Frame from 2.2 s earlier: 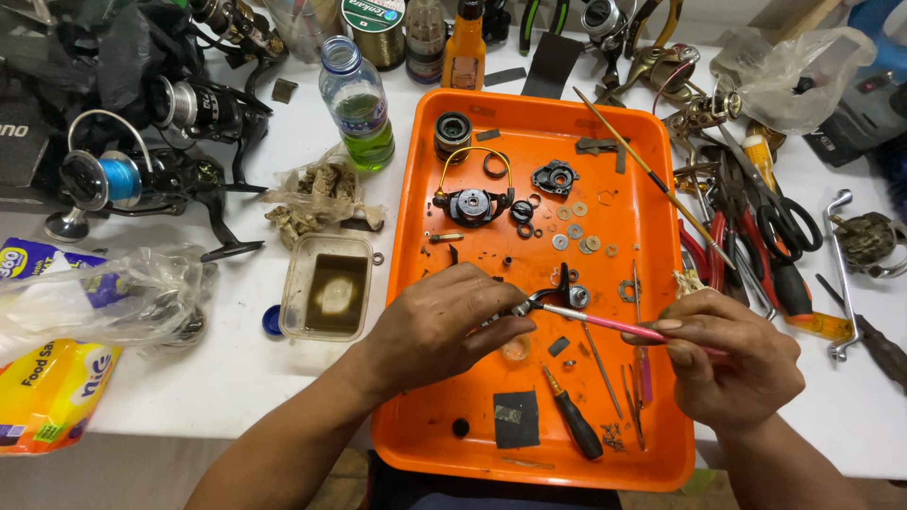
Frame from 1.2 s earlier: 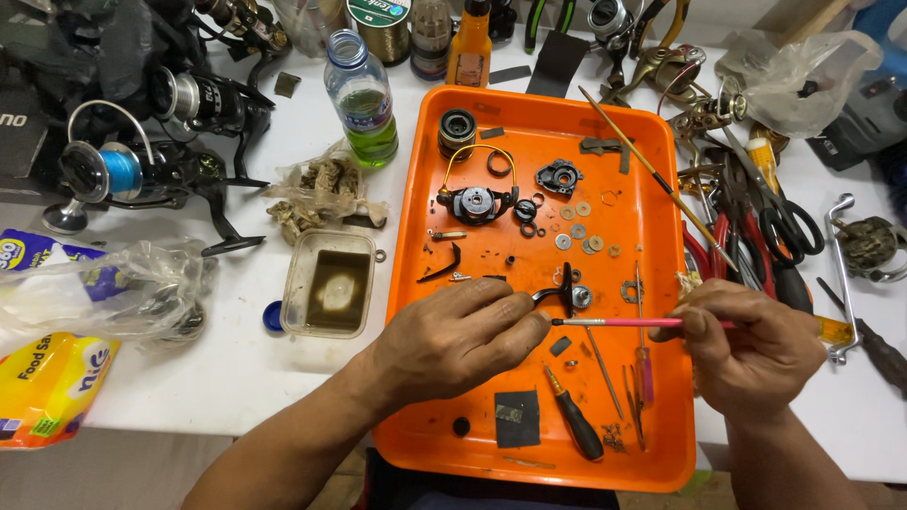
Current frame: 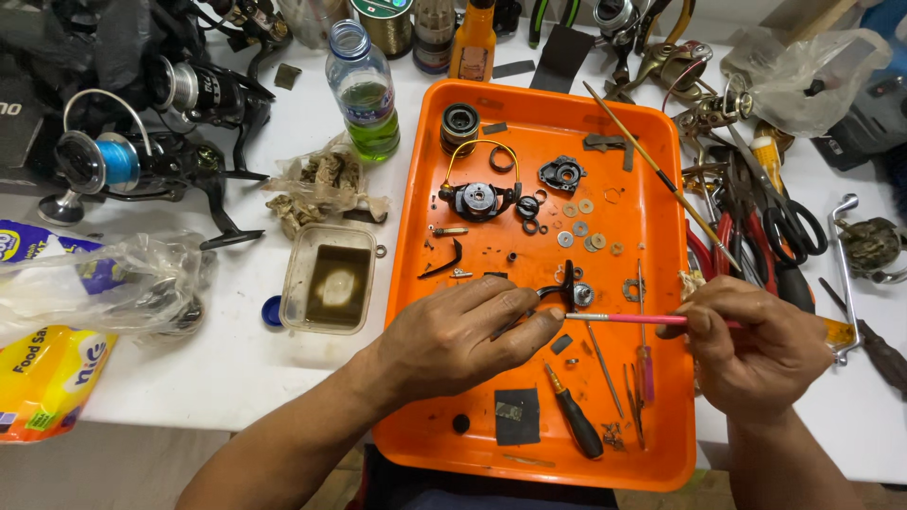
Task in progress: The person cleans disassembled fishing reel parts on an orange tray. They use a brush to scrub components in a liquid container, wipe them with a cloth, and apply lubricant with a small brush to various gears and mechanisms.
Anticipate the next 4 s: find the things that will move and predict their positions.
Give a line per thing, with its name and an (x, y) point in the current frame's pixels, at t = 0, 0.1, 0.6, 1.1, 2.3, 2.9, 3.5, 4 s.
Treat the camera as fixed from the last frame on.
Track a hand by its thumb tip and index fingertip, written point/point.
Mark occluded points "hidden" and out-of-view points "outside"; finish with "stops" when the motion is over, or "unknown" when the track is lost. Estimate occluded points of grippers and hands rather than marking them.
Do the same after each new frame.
pink-handled small brush: (648, 319) (643, 324) (647, 324) (655, 343) (662, 290) (661, 241) (662, 248) (658, 250)
left hand: (539, 319)/(552, 316) (537, 319)/(552, 319) (550, 333)/(557, 331) (555, 355)/(579, 379) (545, 341)/(551, 309) (519, 308)/(535, 294) (522, 309)/(546, 294) (519, 310)/(548, 291)
right hand: (691, 307)/(696, 305) (677, 314)/(685, 315) (679, 311)/(685, 315) (721, 332)/(716, 325) (717, 285)/(722, 290) (702, 247)/(695, 236) (704, 256)/(700, 242) (702, 258)/(698, 242)

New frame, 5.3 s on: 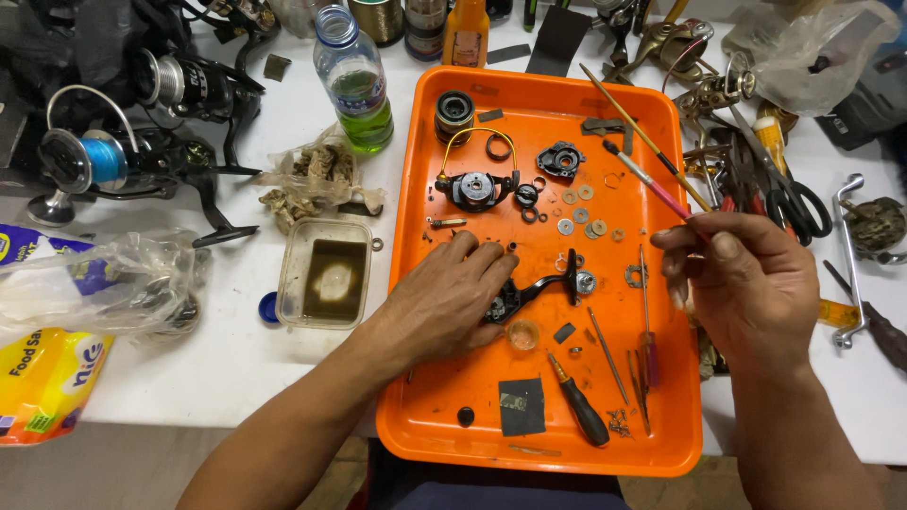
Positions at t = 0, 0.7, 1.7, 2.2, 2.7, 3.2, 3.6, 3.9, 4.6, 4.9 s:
pink-handled small brush: (663, 194) (717, 208) (590, 246) (603, 255) (565, 292) (568, 280) (600, 267) (597, 270) (597, 250) (643, 280)
black fishing reel body: (519, 296) (539, 296) (547, 337) (498, 265) (497, 262) (494, 262) (489, 264) (492, 266) (475, 263) (462, 251)
left hand: (503, 330)/(511, 260) (530, 336)/(536, 250) (558, 314)/(586, 328) (513, 266)/(521, 247) (503, 296)/(518, 232) (514, 306)/(527, 237) (539, 285)/(539, 276) (539, 281)/(540, 289) (513, 253)/(518, 260) (496, 240)/(498, 248)
right hand: (720, 244)/(698, 224) (693, 249)/(674, 228) (569, 257)/(569, 284) (564, 276)/(556, 257) (538, 278)/(535, 258) (543, 276)/(535, 257) (549, 284)/(541, 270) (542, 288)/(532, 269) (615, 245)/(589, 237) (666, 289)/(662, 281)

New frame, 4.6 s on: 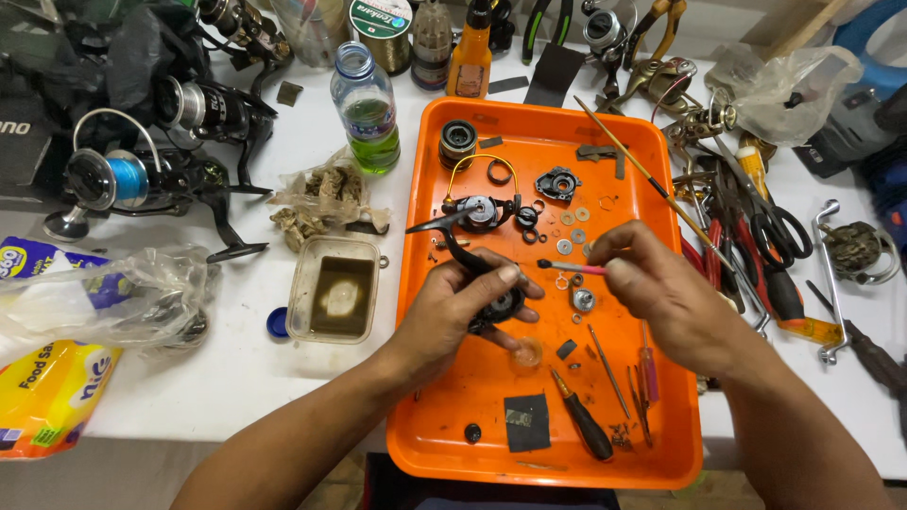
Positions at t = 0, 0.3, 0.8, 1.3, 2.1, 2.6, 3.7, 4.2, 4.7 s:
pink-handled small brush: (595, 269) (638, 298) (586, 356) (576, 357) (641, 335) (637, 333) (616, 356) (657, 312) (654, 320)
black fishing reel body: (485, 280) (474, 270) (500, 291) (507, 298) (499, 287) (498, 287) (496, 285) (495, 293) (496, 298)
left hand: (517, 271)/(521, 279) (501, 259)/(502, 267) (535, 310)/(526, 321) (540, 317)/(529, 326) (535, 300)/(532, 314) (536, 301)/(530, 318) (533, 302)/(529, 316) (546, 319)/(552, 311) (544, 317)/(548, 311)
right hand: (612, 265)/(587, 257) (660, 307)/(656, 299) (591, 366)/(580, 356) (575, 369)/(570, 354) (677, 336)/(667, 329) (675, 344)/(671, 331) (631, 380)/(633, 358) (706, 302)/(697, 305) (701, 310)/(694, 318)

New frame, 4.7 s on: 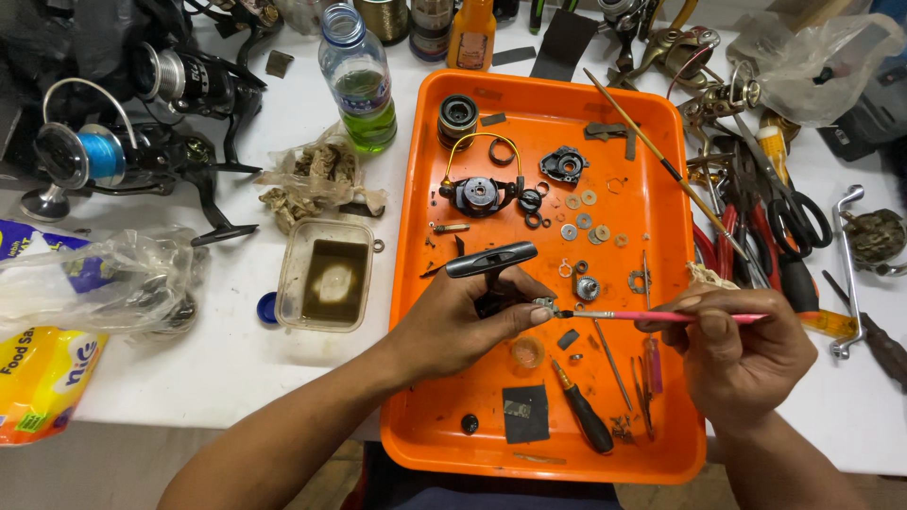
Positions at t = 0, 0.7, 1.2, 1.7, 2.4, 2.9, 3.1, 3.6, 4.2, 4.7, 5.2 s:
pink-handled small brush: (662, 316) (655, 323) (671, 320) (659, 330) (677, 330) (649, 337) (643, 349) (610, 364) (677, 328) (659, 337) (666, 335)
black fishing reel body: (493, 290) (492, 291) (493, 291) (495, 291) (494, 293) (496, 295) (493, 288) (493, 284) (494, 295) (500, 304) (502, 307)
left hand: (544, 312)/(548, 306) (542, 311)/(547, 305) (542, 311)/(546, 307) (542, 310)/(540, 304) (544, 314)/(548, 312) (547, 319)/(547, 315) (546, 308)/(545, 317) (542, 302)/(531, 314) (546, 318)/(552, 304) (551, 323)/(550, 306) (555, 325)/(560, 312)
right hand: (713, 308)/(705, 315) (696, 321)/(694, 325) (717, 314)/(714, 320) (719, 338)/(710, 327) (739, 336)/(715, 320) (704, 340)/(680, 329) (693, 368)/(672, 347) (633, 408)/(629, 374) (747, 339)/(724, 325) (720, 345)/(702, 334) (727, 332)/(708, 330)

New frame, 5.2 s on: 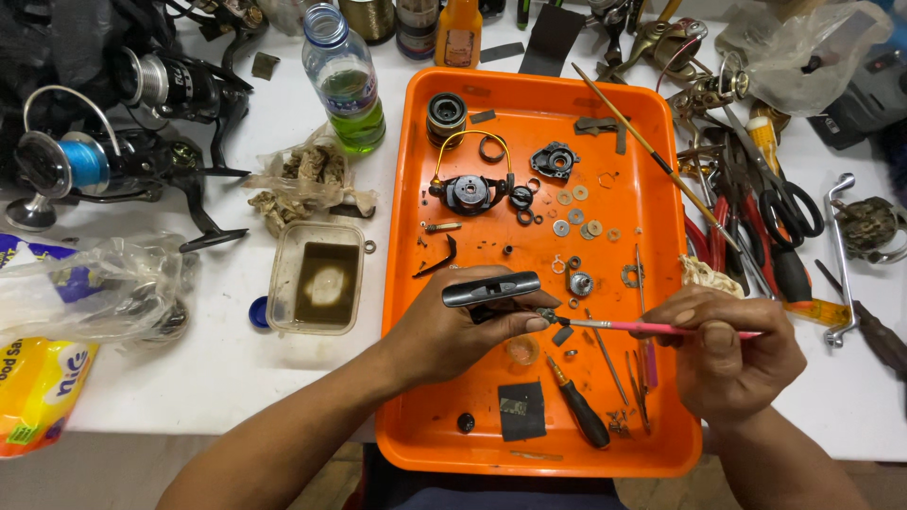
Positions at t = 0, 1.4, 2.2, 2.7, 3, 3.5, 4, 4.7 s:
pink-handled small brush: (656, 329) (655, 341) (659, 356) (672, 319) (637, 334) (639, 336) (611, 363) (584, 379)
black fishing reel body: (492, 305) (486, 294) (482, 283) (506, 313) (515, 319) (525, 327) (530, 324) (538, 328)
left hand: (545, 321)/(550, 308) (544, 321)/(543, 321) (538, 309)/(534, 310) (542, 331)/(539, 311) (543, 336)/(539, 320) (537, 335)/(529, 320) (528, 335)/(524, 316) (529, 328)/(515, 322)
right hand: (716, 324)/(698, 322) (721, 348)/(693, 333) (736, 412)/(722, 373) (743, 327)/(719, 314) (689, 339)/(666, 328) (695, 341)/(674, 329) (638, 396)/(629, 373) (592, 433)/(609, 401)

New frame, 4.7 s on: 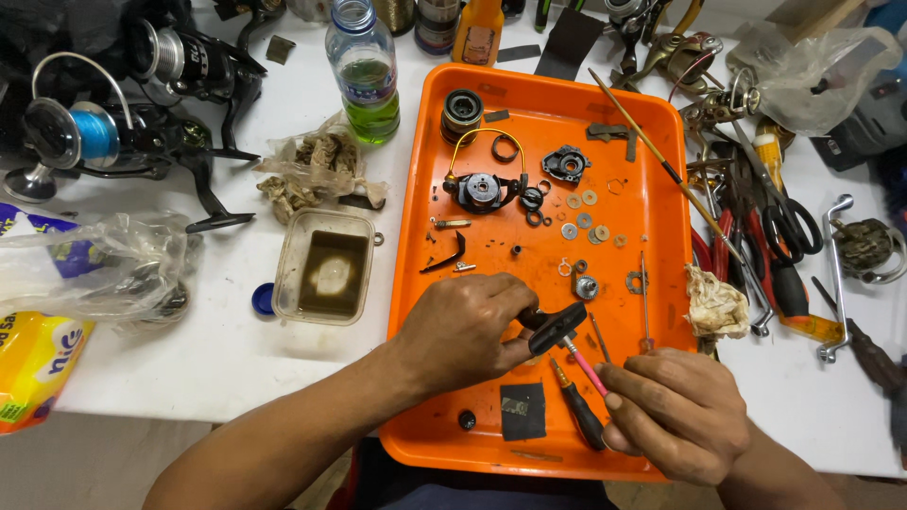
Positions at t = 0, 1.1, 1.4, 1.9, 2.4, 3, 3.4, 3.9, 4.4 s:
pink-handled small brush: (595, 380) (656, 279) (653, 276) (622, 296) (621, 299) (615, 286) (611, 278) (608, 270) hidden
black fishing reel body: (547, 327) (517, 310) (513, 284) (506, 275) (507, 277) (519, 313) (502, 360) (492, 334) (492, 334)
small silver metal reel part: hidden (566, 344) (578, 329) (541, 296) (534, 293) hidden hidden hidden hidden
left hand: (538, 327)/(524, 320) (566, 357)/(563, 345) (557, 319)/(568, 308) (533, 287)/(558, 247) (522, 299)/(554, 243) (545, 293)/(558, 258) (549, 315)/(486, 353) (488, 317)/(491, 301) (503, 305)/(491, 298)
right hand: (602, 433)/(619, 402) (564, 359)/(576, 328) (574, 342)/(592, 311) (537, 312)/(554, 279) (532, 308)/(539, 266) (573, 287)/(576, 269) (536, 277)/(570, 281) (539, 279)/(568, 292) (667, 247)/(629, 247)

